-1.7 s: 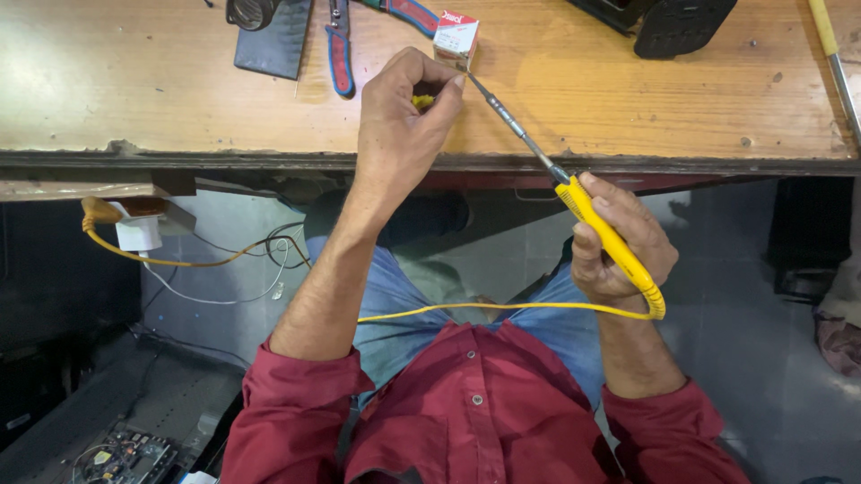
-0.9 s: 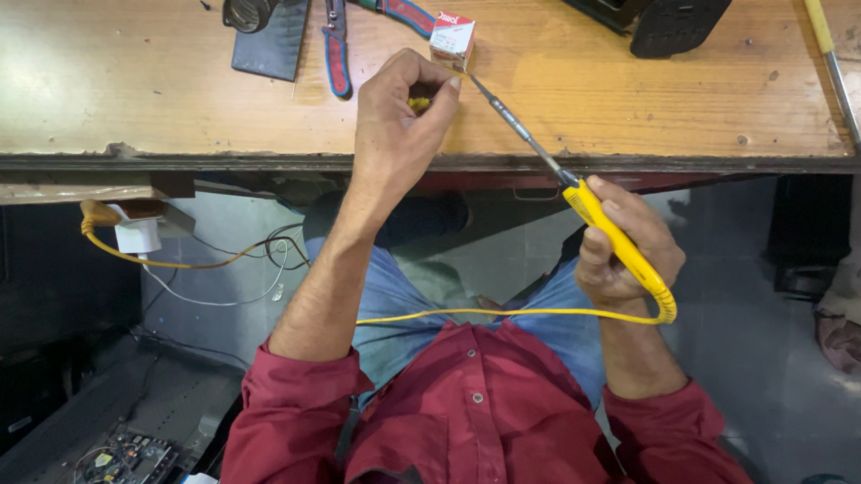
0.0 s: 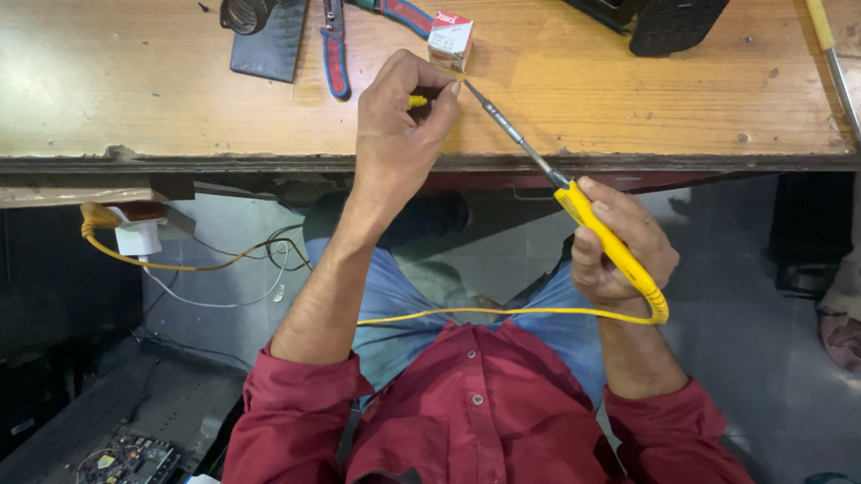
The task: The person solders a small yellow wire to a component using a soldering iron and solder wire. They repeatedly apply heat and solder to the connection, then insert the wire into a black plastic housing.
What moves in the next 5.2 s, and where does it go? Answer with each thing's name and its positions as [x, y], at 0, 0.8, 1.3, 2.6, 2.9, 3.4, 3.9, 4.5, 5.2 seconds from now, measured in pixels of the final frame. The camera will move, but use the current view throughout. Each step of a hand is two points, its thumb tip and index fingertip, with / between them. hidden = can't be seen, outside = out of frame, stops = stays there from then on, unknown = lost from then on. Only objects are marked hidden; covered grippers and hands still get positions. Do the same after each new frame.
small wire with yellow connector: [418, 101] [415, 102] [414, 98] [411, 96] [411, 96] [408, 96] [399, 89] stops
left hand: [455, 86]/[444, 93] [451, 85]/[440, 91] [450, 85]/[439, 91] [446, 86]/[437, 89] [447, 85]/[436, 88] [445, 84]/[434, 87] [437, 74]/[432, 76] stops
right hand: [577, 229]/[602, 205] [573, 225]/[598, 202] [567, 225]/[593, 202] [565, 224]/[589, 201] [565, 221]/[590, 201] [571, 223]/[597, 200] [571, 229]/[598, 202] [562, 231]/[590, 206] [559, 224]/[586, 202]

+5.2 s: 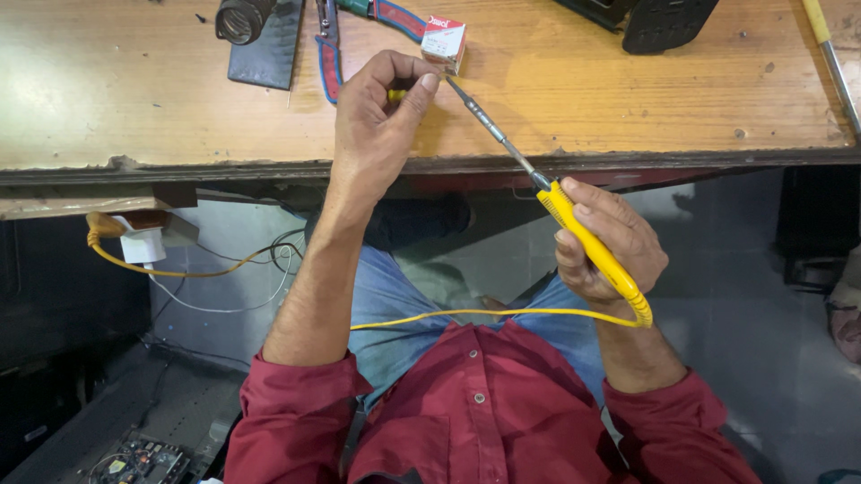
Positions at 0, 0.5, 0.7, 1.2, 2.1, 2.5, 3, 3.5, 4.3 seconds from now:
yellow soldering iron: [556, 200] [555, 201] [555, 203] [554, 204] [591, 168] [587, 170] [595, 166] [591, 166] [587, 166]
small wire with yellow connector: [397, 94] [398, 95] [397, 97] [396, 98] [425, 102] [438, 106] stops
left hand: [433, 80]/[431, 79] [436, 81]/[433, 80] [434, 81]/[432, 81] [433, 83]/[431, 83] [435, 83]/[438, 86] [456, 85]/[455, 87] [470, 84]/[466, 81] stops
right hand: [557, 229]/[583, 208] [558, 232]/[584, 210] [558, 232]/[584, 210] [556, 232]/[582, 210] [640, 173]/[604, 162] [629, 167]/[594, 161] stops

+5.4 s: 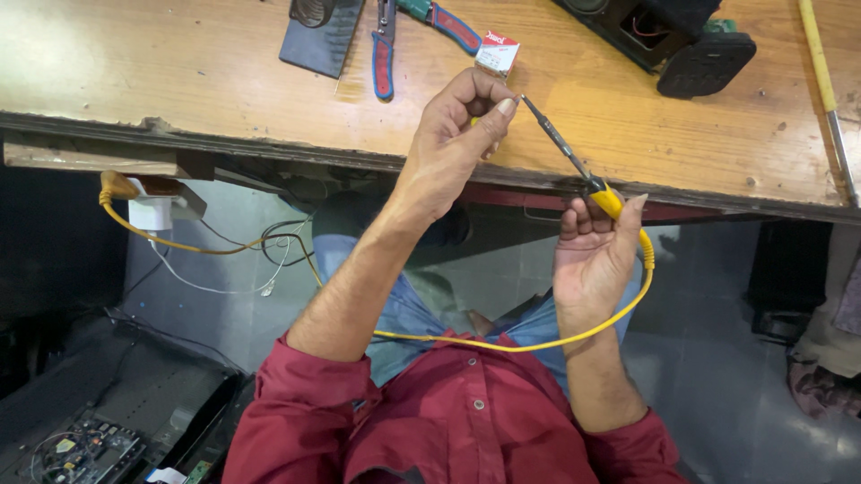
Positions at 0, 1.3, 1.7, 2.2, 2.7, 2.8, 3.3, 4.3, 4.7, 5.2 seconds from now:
yellow soldering iron: [605, 199] [601, 195] [606, 195] [612, 198] [612, 198] [612, 198] [613, 198] [630, 195] stops
right hand: [646, 203]/[616, 194] [643, 201]/[610, 193] [646, 201]/[612, 191] [653, 206]/[617, 193] [655, 207]/[619, 194] [655, 207]/[619, 194] [655, 208]/[620, 193] [678, 210]/[642, 189] stops

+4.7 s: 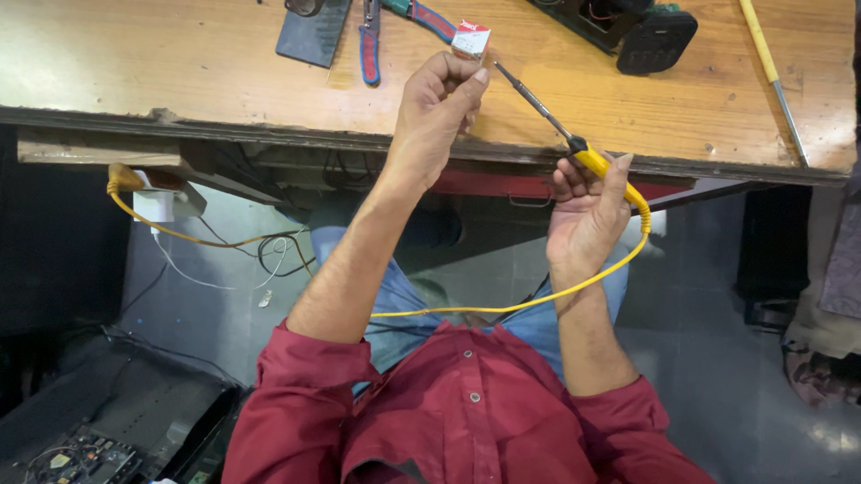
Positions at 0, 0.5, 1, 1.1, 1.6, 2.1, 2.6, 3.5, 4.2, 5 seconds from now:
yellow soldering iron: [588, 157] [588, 158] [594, 160] [598, 160] [613, 181] [595, 184] [589, 183] [587, 183] [590, 183] [582, 186]
right hand: [631, 163]/[600, 152] [631, 165]/[602, 153] [634, 167]/[604, 155] [640, 169]/[611, 155] [633, 199]/[640, 182] [605, 205]/[620, 188] [600, 204]/[615, 187] [597, 202]/[610, 187] [602, 204]/[615, 186] [592, 206]/[606, 189]

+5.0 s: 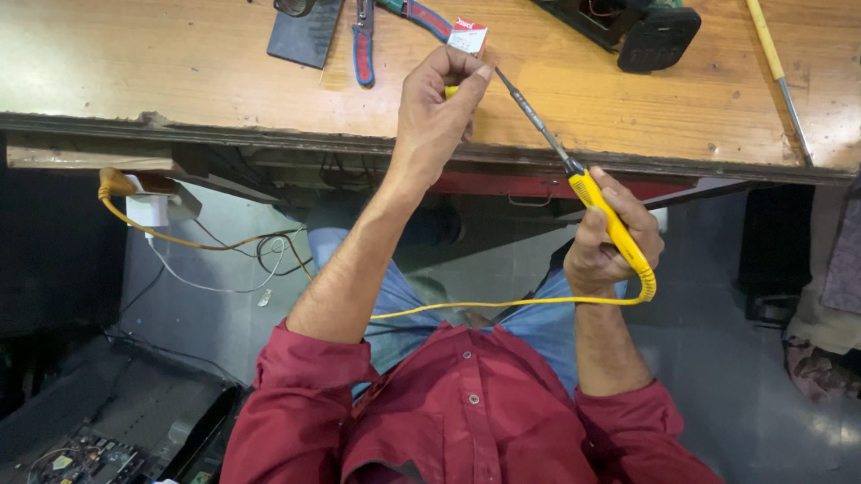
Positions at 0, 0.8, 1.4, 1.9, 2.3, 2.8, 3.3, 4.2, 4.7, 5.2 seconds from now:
yellow soldering iron: [585, 187] [585, 188] [582, 188] [585, 187] [591, 189] [579, 193] [579, 193] [589, 194] [607, 167] [602, 169]
right hand: [595, 208]/[610, 190] [594, 210]/[610, 193] [594, 208]/[608, 191] [596, 212]/[613, 195] [594, 210]/[609, 194] [599, 212]/[617, 196] [587, 215]/[605, 199] [599, 219]/[617, 201] [651, 179]/[625, 164] [641, 170]/[610, 164]

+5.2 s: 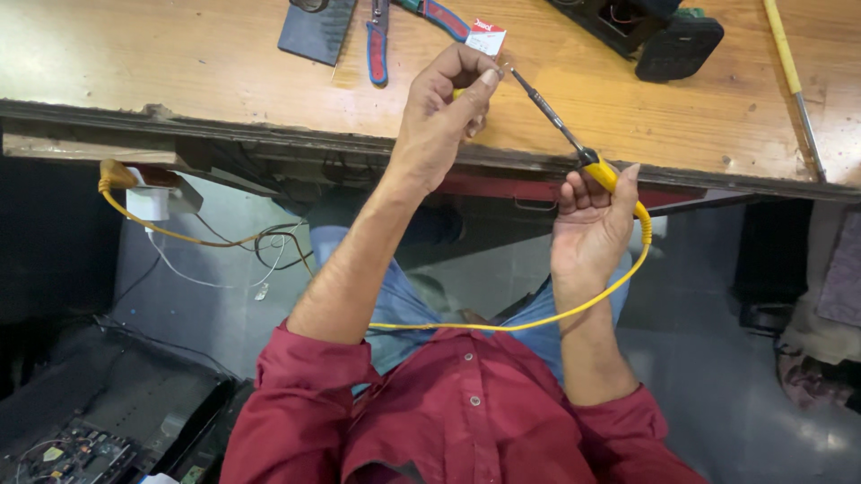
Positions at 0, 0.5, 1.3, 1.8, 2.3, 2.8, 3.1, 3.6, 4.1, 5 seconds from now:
yellow soldering iron: [599, 171] [596, 171] [654, 185] [388, 73] [278, 36] [316, 75] stops
small wire with yellow connector: [460, 93] [461, 94] [444, 102] [176, 171] [288, 247] [427, 214] [485, 197] [529, 198] [540, 190] [552, 187]
left hand: [493, 76]/[492, 80] [494, 75]/[496, 80] [477, 82]/[474, 87] [194, 133]/[191, 133] [316, 232]/[322, 221] [416, 222]/[425, 218] [469, 205]/[473, 206] [515, 203]/[518, 205] [527, 192]/[530, 200] [540, 187]/[542, 192]
right hand: [638, 173]/[607, 166] [635, 172]/[604, 165] [675, 208]/[681, 189] [432, 97]/[443, 66] [297, 43]/[303, 5] [453, 73]/[447, 75] [531, 177]/[509, 179] [547, 200]/[544, 195] [575, 193]/[555, 188] [592, 182]/[569, 179]

